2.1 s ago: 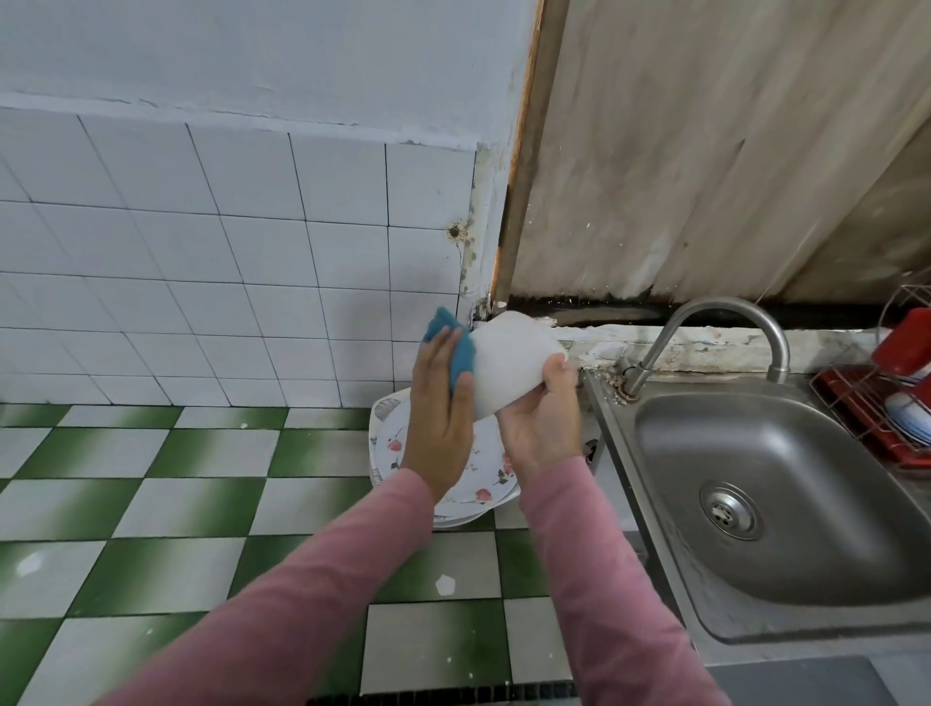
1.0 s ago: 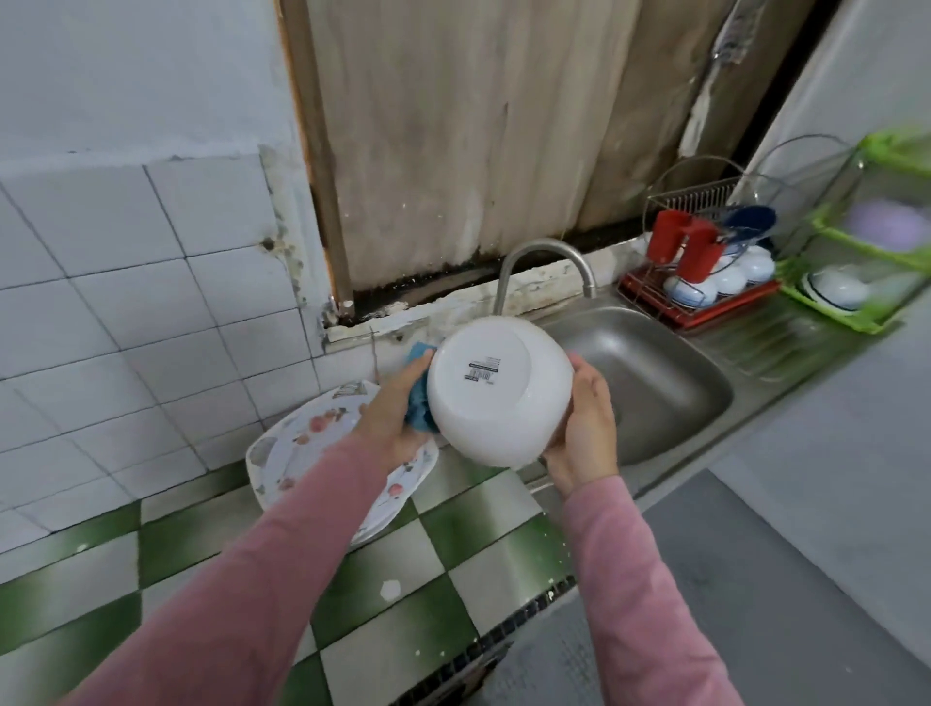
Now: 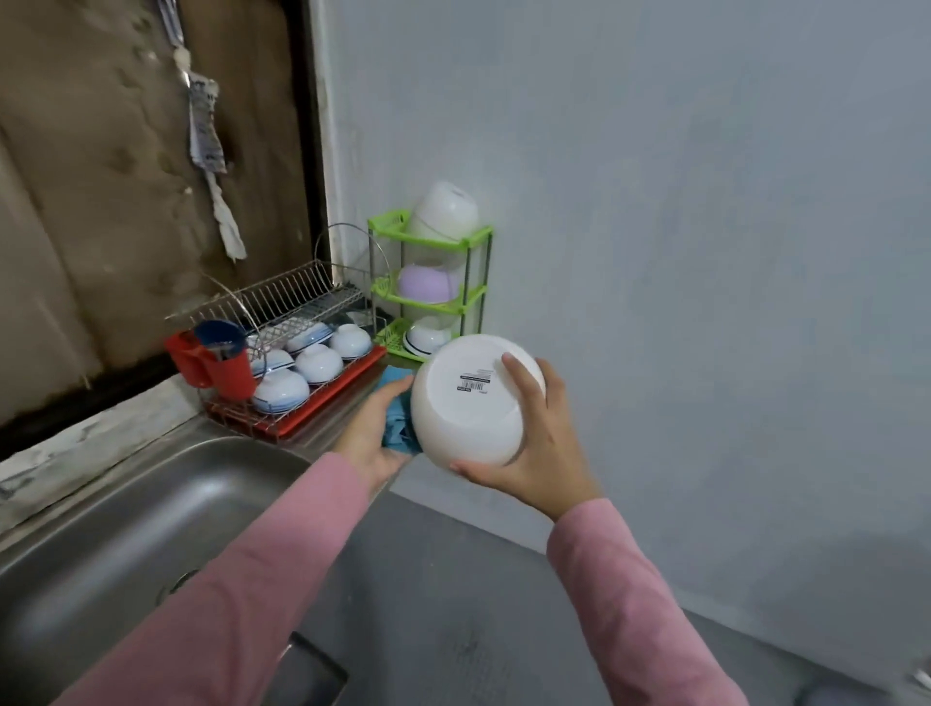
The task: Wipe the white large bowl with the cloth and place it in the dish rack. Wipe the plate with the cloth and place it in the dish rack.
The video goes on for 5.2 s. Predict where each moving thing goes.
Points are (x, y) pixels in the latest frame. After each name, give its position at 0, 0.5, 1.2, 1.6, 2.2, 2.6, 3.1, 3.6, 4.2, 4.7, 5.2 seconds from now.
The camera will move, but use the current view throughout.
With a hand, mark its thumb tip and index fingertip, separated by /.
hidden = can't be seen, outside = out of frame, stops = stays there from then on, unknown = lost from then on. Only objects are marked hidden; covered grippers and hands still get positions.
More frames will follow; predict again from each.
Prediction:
large white bowl: (474, 400) (478, 279) (448, 204) (437, 219) (435, 224) (435, 224) hidden hidden hidden hidden hidden
blue cloth: (399, 410) (407, 261) (405, 197) (403, 203) (391, 246) (369, 348) (297, 581) outside hidden hidden hidden
left hand: (421, 379)/(433, 385) (418, 262)/(412, 249) (412, 198)/(406, 185) (409, 204)/(406, 190) (397, 244)/(388, 231) (378, 339)/(359, 335) (303, 557)/(286, 559) outside unknown
right hand: (452, 466)/(504, 355) (467, 292)/(506, 242) (445, 202)/(480, 181) (443, 198)/(471, 187) (428, 230)/(425, 208) (396, 321)/(380, 302) (320, 520)/(291, 514) outside outside outside outside

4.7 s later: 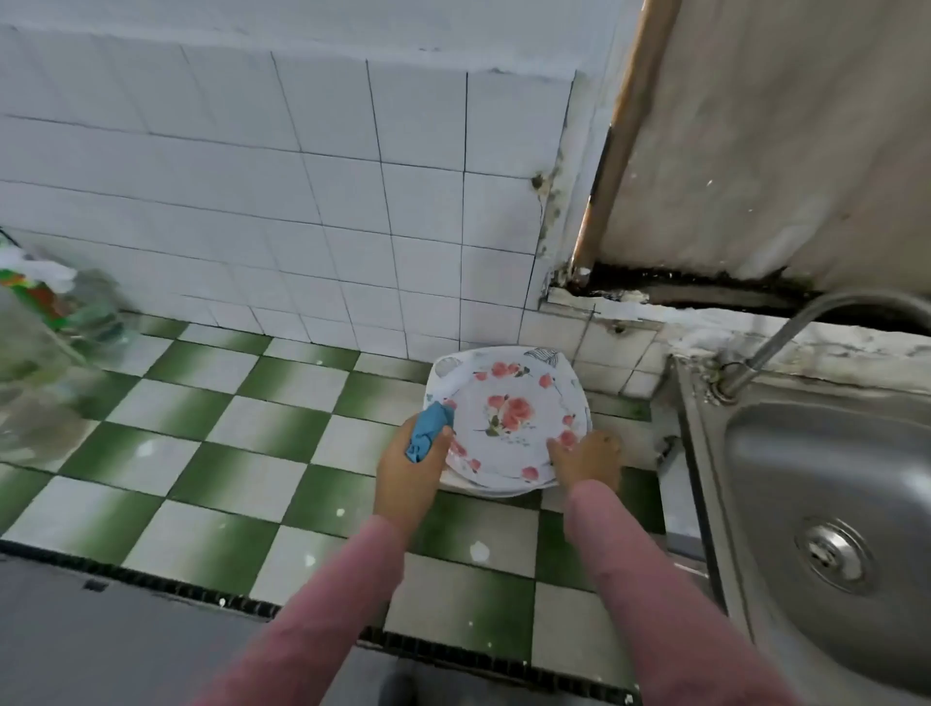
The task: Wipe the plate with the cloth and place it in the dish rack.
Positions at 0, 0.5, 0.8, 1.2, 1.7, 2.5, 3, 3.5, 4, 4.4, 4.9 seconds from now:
blue cloth: (428, 429) (413, 386) (409, 377) (413, 369) (419, 373) (420, 384) (452, 388) (482, 335) (493, 327) (499, 317) (528, 343)
round plate with red roses: (514, 418) (515, 430) (534, 437) (553, 438) (550, 437) (528, 414) (505, 384) (489, 377) (472, 383) (473, 381) (478, 378)
left hand: (446, 427)/(441, 415) (428, 385)/(424, 375) (426, 376)/(422, 367) (429, 365)/(423, 358) (435, 369)/(427, 363) (433, 377)/(428, 372) (463, 385)/(457, 367) (503, 346)/(503, 312) (505, 339)/(509, 312) (515, 345)/(515, 296) (539, 385)/(557, 335)
right hand: (541, 441)/(582, 443) (558, 467)/(589, 458) (594, 464)/(619, 458) (610, 459)/(630, 455) (614, 444)/(610, 448) (588, 388)/(569, 394) (574, 368)/(561, 357) (579, 356)/(523, 342) (576, 354)/(513, 342) (567, 349)/(514, 340) (578, 341)/(535, 339)

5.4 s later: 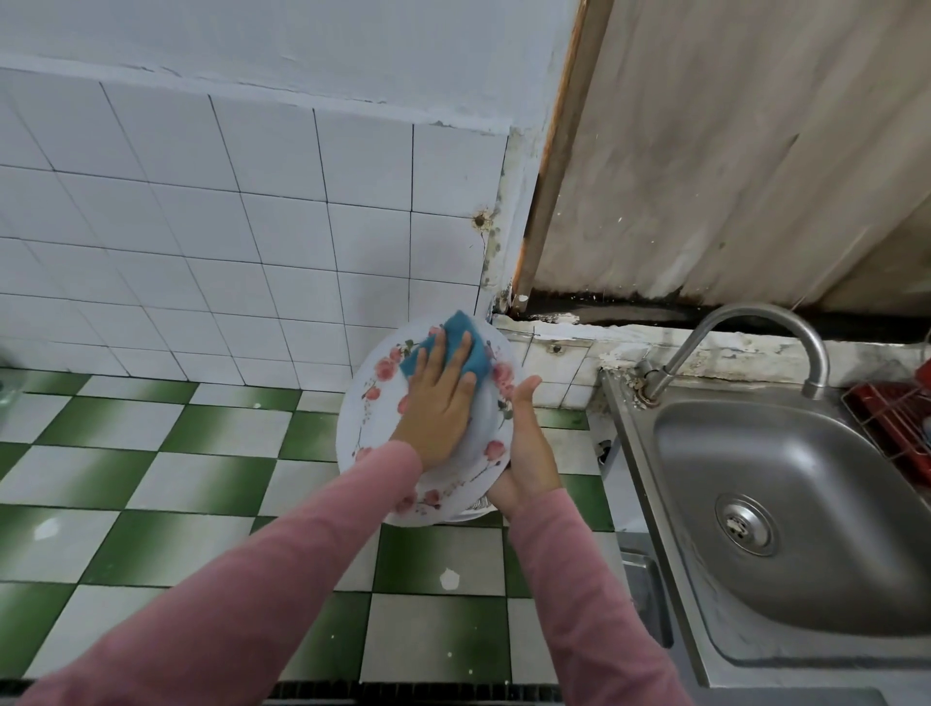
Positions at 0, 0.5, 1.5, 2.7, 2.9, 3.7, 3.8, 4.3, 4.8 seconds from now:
blue cloth: (452, 351) (471, 360) (428, 373) (344, 370) (372, 361) (459, 312) (480, 324) (401, 346) (450, 384)
round plate with red roses: (429, 421) (431, 412) (479, 395) (466, 375) (471, 369) (443, 408) (435, 399) (460, 393) (466, 351)
left hand: (472, 368)/(464, 327) (492, 399)/(484, 350) (446, 395)/(444, 360) (357, 356)/(357, 351) (391, 368)/(377, 344) (482, 334)/(480, 300) (499, 353)/(498, 311) (408, 349)/(412, 344) (471, 419)/(467, 369)
right hand: (528, 372)/(470, 378) (528, 368)/(477, 372) (582, 377)/(518, 365) (566, 395)/(561, 391) (568, 365)/(557, 353) (518, 362)/(489, 355) (521, 357)/(493, 347) (538, 361)/(510, 351) (543, 342)/(521, 333)

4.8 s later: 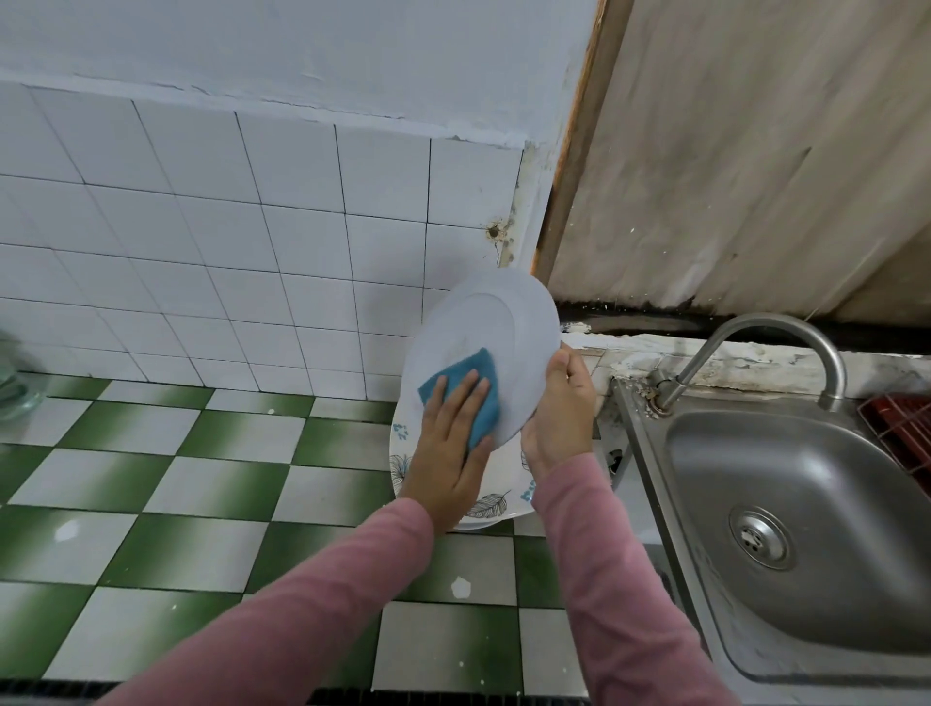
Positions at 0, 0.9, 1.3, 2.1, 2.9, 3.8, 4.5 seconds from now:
blue cloth: (465, 393) (453, 368) (458, 353) outside outside outside outside
round plate with red roses: (482, 361) (477, 326) (542, 414) outside outside outside outside
left hand: (486, 428)/(482, 379) (469, 383)/(461, 346) (495, 377)/(481, 359) outside outside outside outside
right hand: (557, 352)/(536, 343) (510, 347)/(502, 346) (605, 425)/(588, 441) outside outside outside outside

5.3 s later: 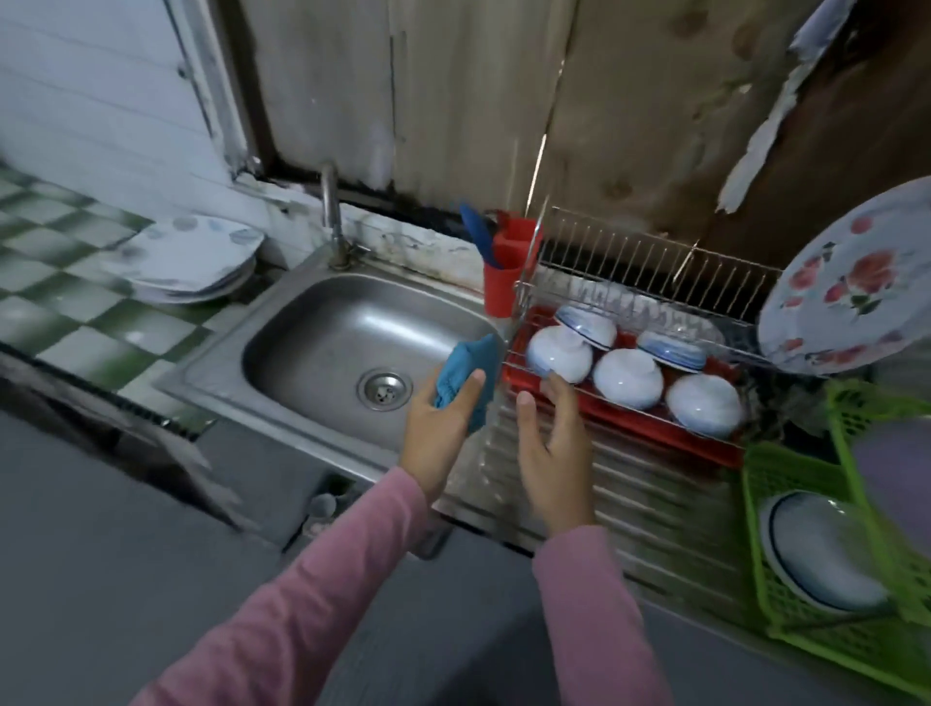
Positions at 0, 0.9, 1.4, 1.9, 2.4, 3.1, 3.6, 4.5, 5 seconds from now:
blue cloth: (468, 378) (65, 373) (23, 262) (49, 215) (56, 205) (62, 206) (60, 204) (62, 198) (63, 197)
square plate with leaf pattern: (186, 250) (186, 250) (186, 250) (182, 252) (191, 259) (194, 267) (183, 271) (190, 235) (164, 219)
left hand: (481, 374)/(479, 361) (70, 362)/(73, 353) (29, 255)/(33, 250) (53, 212)/(62, 212) (60, 200)/(71, 202) (62, 202)/(75, 205) (62, 200)/(73, 200) stops
right hand: (524, 394)/(541, 369) (153, 361)/(162, 355) (157, 268)/(152, 271) (204, 257)/(216, 278) (209, 269)/(221, 282) (213, 289)/(221, 295) (198, 279)/(200, 295) (201, 245)/(213, 251) (178, 232)/(169, 228)

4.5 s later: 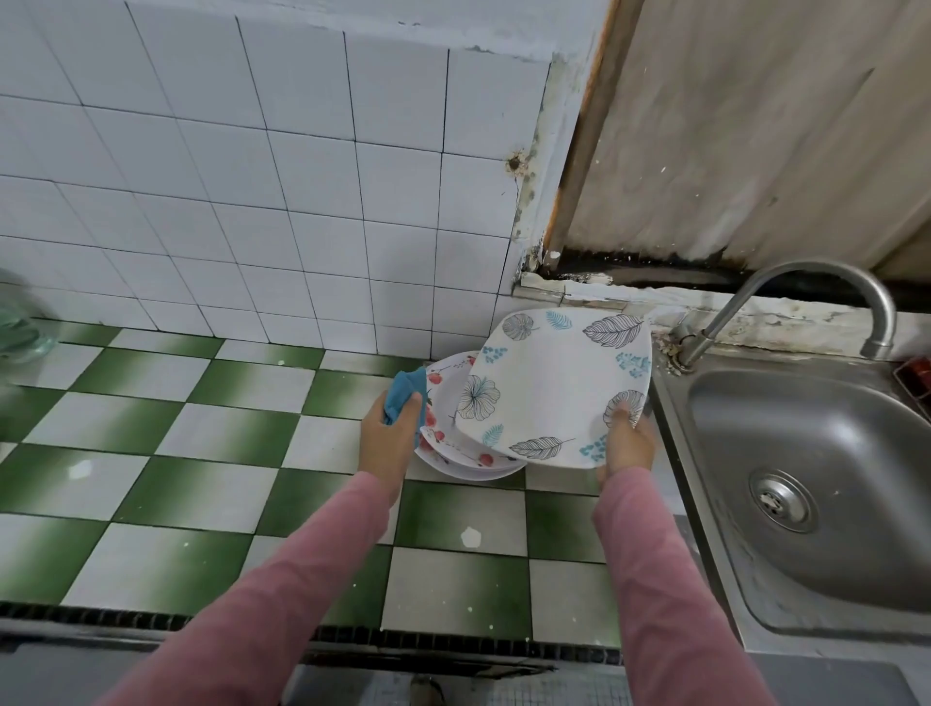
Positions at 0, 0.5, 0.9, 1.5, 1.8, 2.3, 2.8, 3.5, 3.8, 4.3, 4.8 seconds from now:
blue cloth: (406, 393) (406, 391) (410, 391) (515, 402) (489, 366) (485, 321) (514, 322) (448, 345) (540, 414) (509, 400) (497, 361)
square plate with leaf pattern: (554, 387) (557, 383) (537, 381) (525, 364) (523, 364) (504, 373) (478, 387) (500, 386) (520, 368) (545, 371) (543, 342)
left hand: (416, 391)/(413, 384) (418, 391)/(417, 385) (420, 389)/(422, 384) (541, 421)/(529, 379) (514, 381)/(487, 346) (504, 335)/(492, 304) (534, 344)/(529, 305) (470, 363)/(463, 330) (544, 446)/(555, 403) (516, 430)/(527, 392) (504, 377)/(513, 340)
right hand: (617, 405)/(609, 404) (610, 401)/(600, 400) (582, 388)/(573, 392) (585, 387)/(555, 374) (598, 380)/(565, 363) (590, 376)/(546, 367) (572, 383)/(524, 378) (587, 385)/(539, 377) (611, 379)/(551, 371) (641, 385)/(586, 365) (639, 308)/(593, 322)

